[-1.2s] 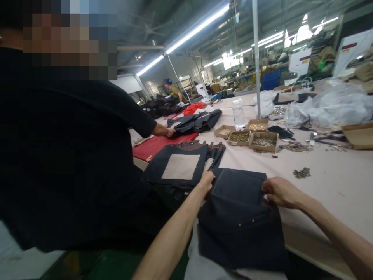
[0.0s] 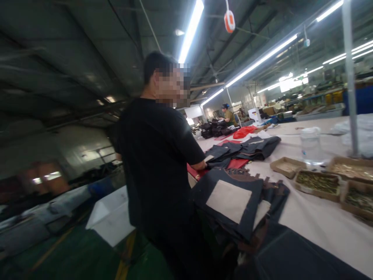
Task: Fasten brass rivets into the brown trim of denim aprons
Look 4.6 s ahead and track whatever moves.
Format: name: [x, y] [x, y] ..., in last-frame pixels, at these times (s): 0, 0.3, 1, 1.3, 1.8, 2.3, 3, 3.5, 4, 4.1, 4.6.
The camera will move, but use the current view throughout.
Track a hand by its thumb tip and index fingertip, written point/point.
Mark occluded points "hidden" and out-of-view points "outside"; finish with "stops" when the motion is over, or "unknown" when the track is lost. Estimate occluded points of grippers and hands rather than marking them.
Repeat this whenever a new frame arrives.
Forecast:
dark denim apron with brown trim and beige pocket: outside [306, 271] [320, 275] outside outside outside outside outside outside outside outside

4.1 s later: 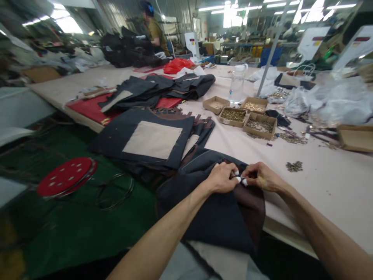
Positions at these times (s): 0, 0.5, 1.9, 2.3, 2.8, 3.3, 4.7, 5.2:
dark denim apron with brown trim and beige pocket: [213, 204] [213, 206] [206, 205] [208, 206] [208, 209] [208, 208] [199, 206] [199, 208]
left hand: [234, 181]/[235, 176] [232, 179]/[236, 177] [230, 189]/[235, 189] [229, 187]/[236, 187] [228, 186]/[235, 186] [229, 186]/[236, 187] [220, 176]/[223, 175] [222, 177]/[225, 174]

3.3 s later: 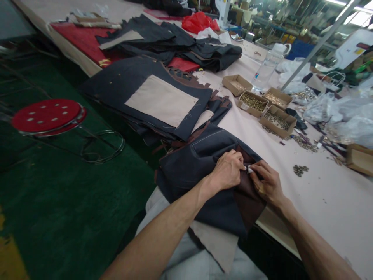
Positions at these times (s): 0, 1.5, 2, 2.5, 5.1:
dark denim apron with brown trim and beige pocket: [211, 185] [203, 181] [204, 183] [204, 181] hidden
left hand: [240, 170]/[246, 173] [232, 158]/[236, 158] [234, 160]/[237, 157] [230, 159]/[234, 157] unknown
right hand: [252, 173]/[248, 170] [303, 147]/[302, 147] unknown

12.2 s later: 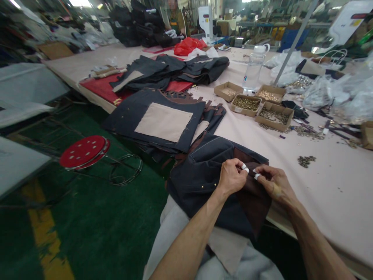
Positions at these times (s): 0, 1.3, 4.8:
right hand: [258, 177]/[255, 175] [249, 174]/[253, 176] [273, 136]/[274, 135]

